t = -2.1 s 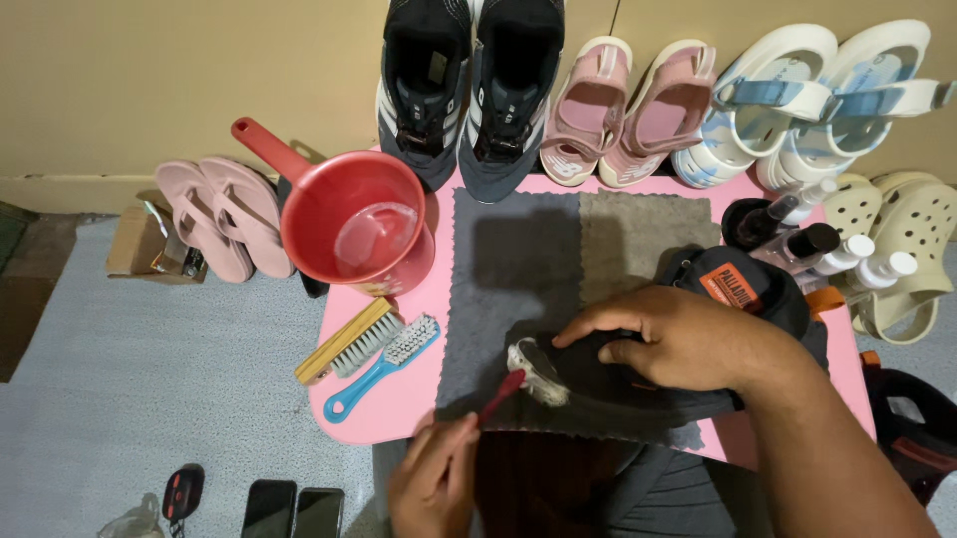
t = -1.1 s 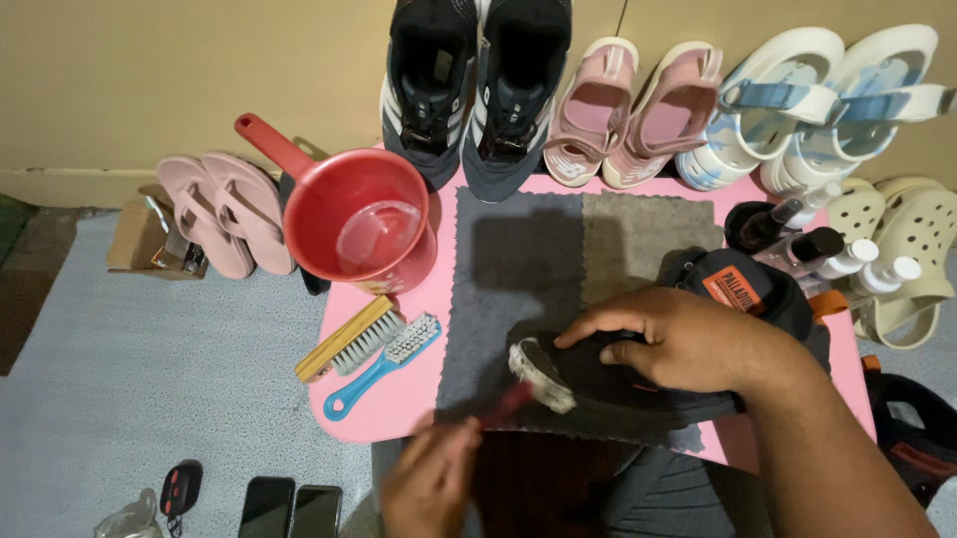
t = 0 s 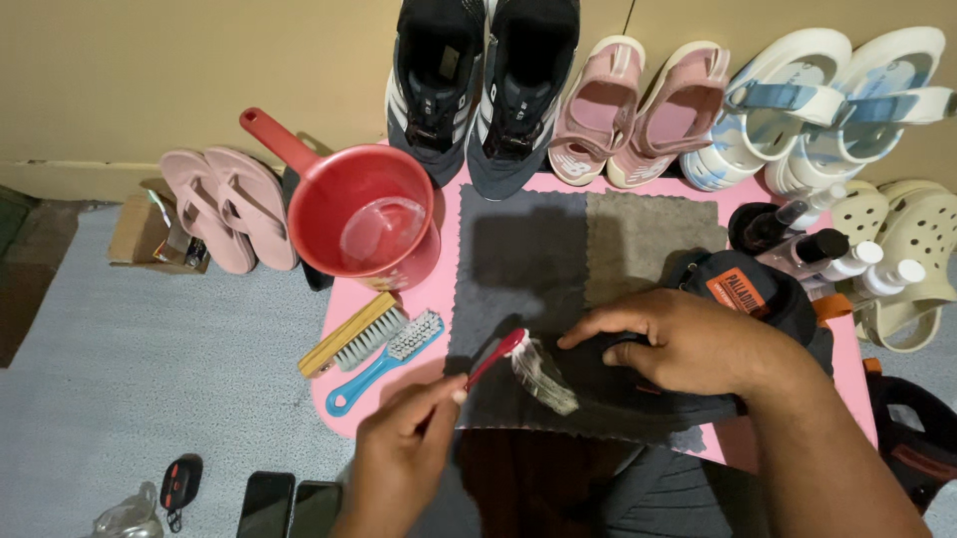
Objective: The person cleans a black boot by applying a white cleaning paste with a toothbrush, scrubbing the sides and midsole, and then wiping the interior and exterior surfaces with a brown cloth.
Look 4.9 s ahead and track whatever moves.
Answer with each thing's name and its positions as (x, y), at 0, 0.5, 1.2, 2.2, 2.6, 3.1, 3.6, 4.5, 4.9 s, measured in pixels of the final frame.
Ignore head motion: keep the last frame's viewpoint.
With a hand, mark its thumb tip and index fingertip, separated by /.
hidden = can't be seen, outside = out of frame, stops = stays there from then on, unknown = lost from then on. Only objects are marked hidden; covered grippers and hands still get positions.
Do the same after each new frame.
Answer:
red toothbrush: (471, 377) (464, 360) (487, 399) (480, 404) (478, 402) (490, 413) (506, 425) (480, 397) (489, 409)
left hand: (459, 407)/(466, 386) (447, 384)/(463, 371) (455, 408)/(475, 393) (471, 428)/(470, 407) (469, 427)/(471, 406) (479, 435)/(481, 416) (488, 444)/(495, 424) (472, 423)/(476, 403) (470, 428)/(473, 407)

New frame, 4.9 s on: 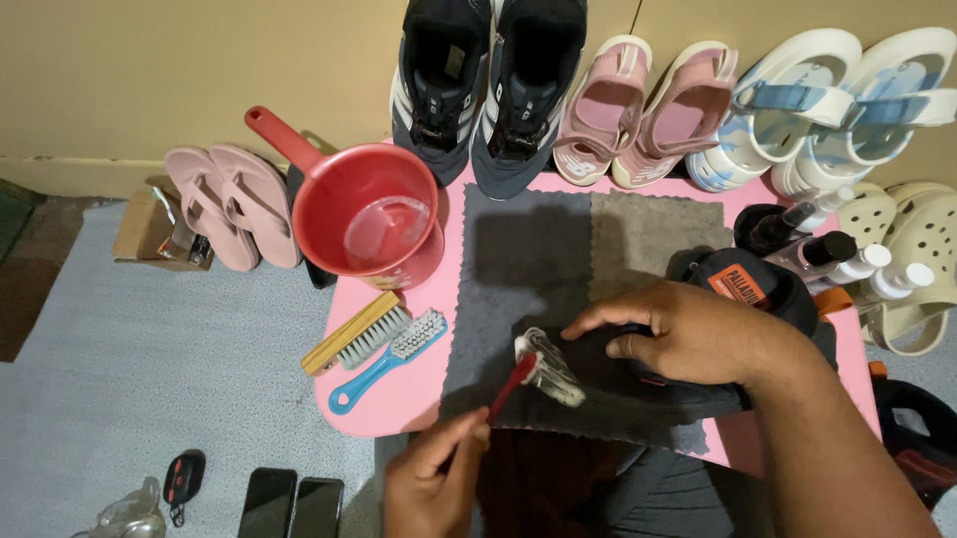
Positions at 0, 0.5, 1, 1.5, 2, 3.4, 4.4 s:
red toothbrush: (493, 409) (498, 409) (508, 415) (505, 414) (488, 401) (483, 386) (496, 387)
left hand: (474, 428)/(477, 407) (477, 430)/(481, 407) (493, 433)/(495, 415) (494, 434)/(498, 416) (478, 434)/(492, 421) (458, 403)/(471, 386) (475, 397)/(494, 392)

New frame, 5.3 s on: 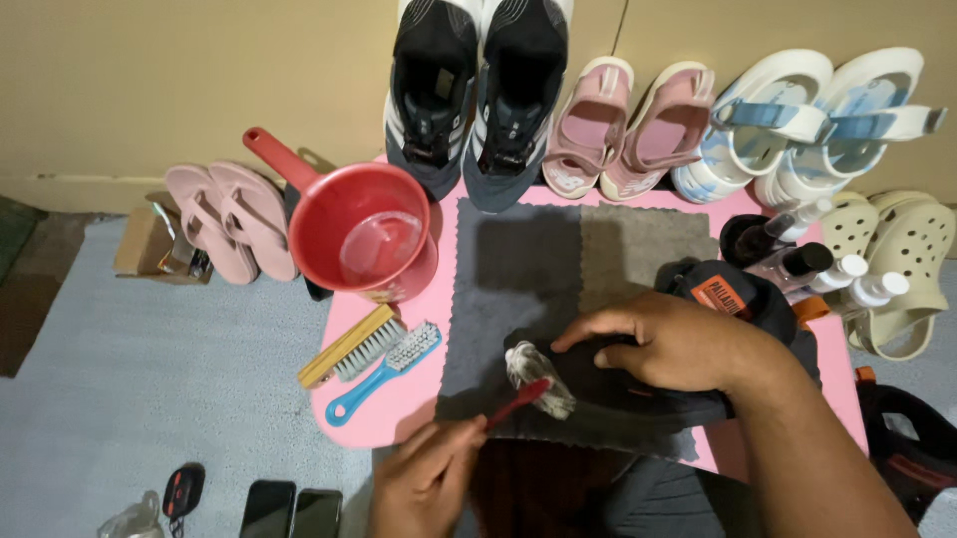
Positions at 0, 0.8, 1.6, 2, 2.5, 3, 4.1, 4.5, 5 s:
red toothbrush: (495, 420) (485, 422) (492, 431) (424, 405) stops
brown cloth: (535, 487) (535, 487) (535, 487) (535, 487) (535, 487) (527, 505) (526, 502) (525, 501) (528, 436)
left hand: (465, 439)/(474, 419) (474, 442)/(477, 422) (478, 448)/(477, 429) (414, 417)/(413, 404) (415, 413)/(411, 391) (480, 473)/(465, 468) unknown

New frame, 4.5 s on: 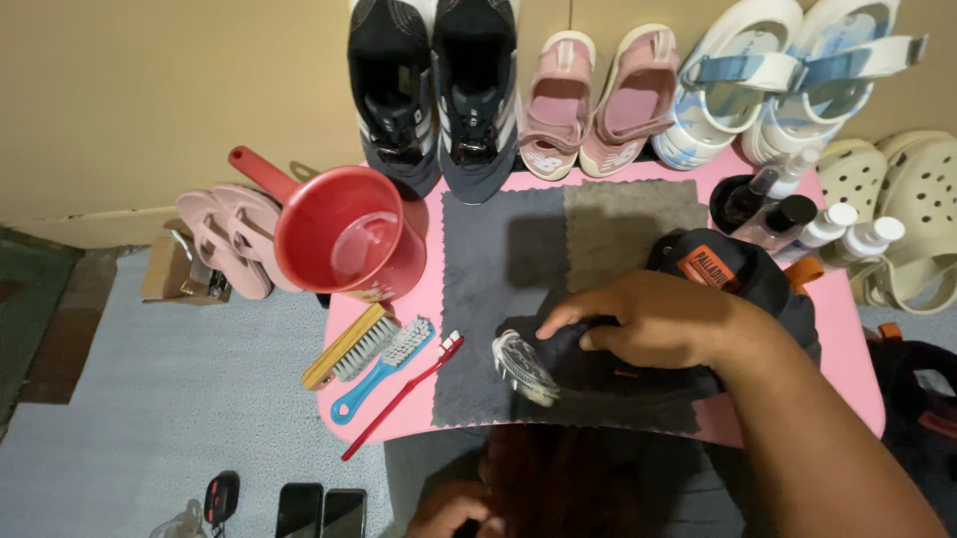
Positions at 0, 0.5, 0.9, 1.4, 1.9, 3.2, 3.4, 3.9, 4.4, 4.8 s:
black boot with orange label: (665, 330) (666, 333) (675, 329) (675, 372) stops
brown cloth: (529, 483) (499, 414) (545, 428) (551, 451) (551, 481) (547, 462) (551, 466) (553, 476) (545, 486) (559, 481)
left hand: (495, 518)/(486, 519) (460, 341)/(463, 340) (506, 369)/(528, 329) (518, 444)/(534, 400) (516, 468)/(514, 437) (520, 459)/(515, 446) (525, 466)/(520, 447) (562, 470)/(554, 476) (510, 461)/(507, 447) (540, 470)/(549, 457)
right hand: (593, 343)/(545, 338) (589, 345)/(544, 340) (595, 333)/(548, 346) (594, 377)/(544, 391) (593, 377)/(549, 392) (597, 379)/(544, 392) stops

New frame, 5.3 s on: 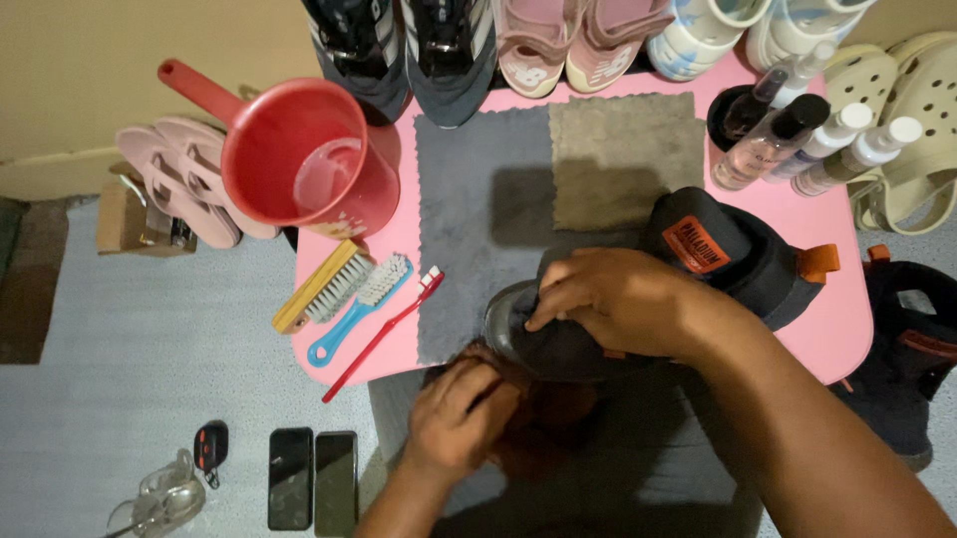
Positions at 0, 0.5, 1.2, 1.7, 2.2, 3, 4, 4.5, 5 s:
black boot with orange label: (658, 294) (659, 290) (658, 291) (658, 287) (656, 289) (655, 295) (644, 323) (641, 328) (541, 299)
brown cloth: (541, 418) (548, 411) (525, 415) (531, 411) (537, 410) (551, 402) (470, 390) stops
left hand: (515, 394)/(517, 384) (528, 404)/(534, 389) (468, 362)/(469, 346) (480, 377)/(481, 357) (487, 376)/(487, 347) (554, 387)/(551, 414) (491, 443)/(498, 427) (504, 432)/(498, 395) (528, 429)/(464, 309)
right hand: (588, 306)/(536, 325) (588, 306)/(537, 326) (585, 303)/(535, 324) (578, 297)/(531, 324) (569, 302)/(529, 325) (564, 302)/(533, 329) (778, 390)/(834, 269) (764, 331)/(842, 339) (657, 313)/(652, 315)

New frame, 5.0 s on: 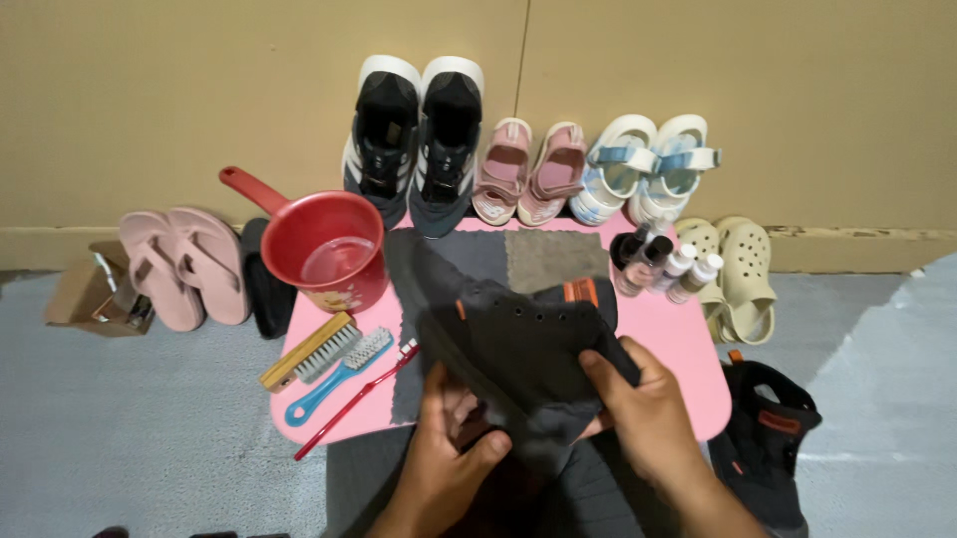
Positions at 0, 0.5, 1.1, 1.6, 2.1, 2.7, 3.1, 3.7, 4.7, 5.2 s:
black boot with orange label: (508, 347) (517, 370) (518, 383) (518, 372) (505, 370) stops
red toothbrush: (357, 398) (357, 398) (362, 394) (366, 392) (362, 403) (304, 248) (303, 250) (275, 290) (466, 372) (472, 373)
left hand: (500, 436)/(447, 360) (465, 421)/(456, 326) (477, 347)/(486, 295) (368, 388)/(356, 362) (356, 387)/(357, 371) (275, 242)/(290, 249) (280, 242)/(288, 247) (257, 293)/(262, 285) (444, 376)/(452, 357) (450, 378)/(457, 361)
right hand: (586, 353)/(583, 359) (593, 431)/(661, 382) (571, 395)/(542, 354) (558, 386)/(548, 323) (538, 376)/(534, 326) (534, 381)/(537, 331) (535, 382)/(536, 332) (538, 381)/(535, 325) (538, 372)/(540, 321) (537, 373)/(536, 321)

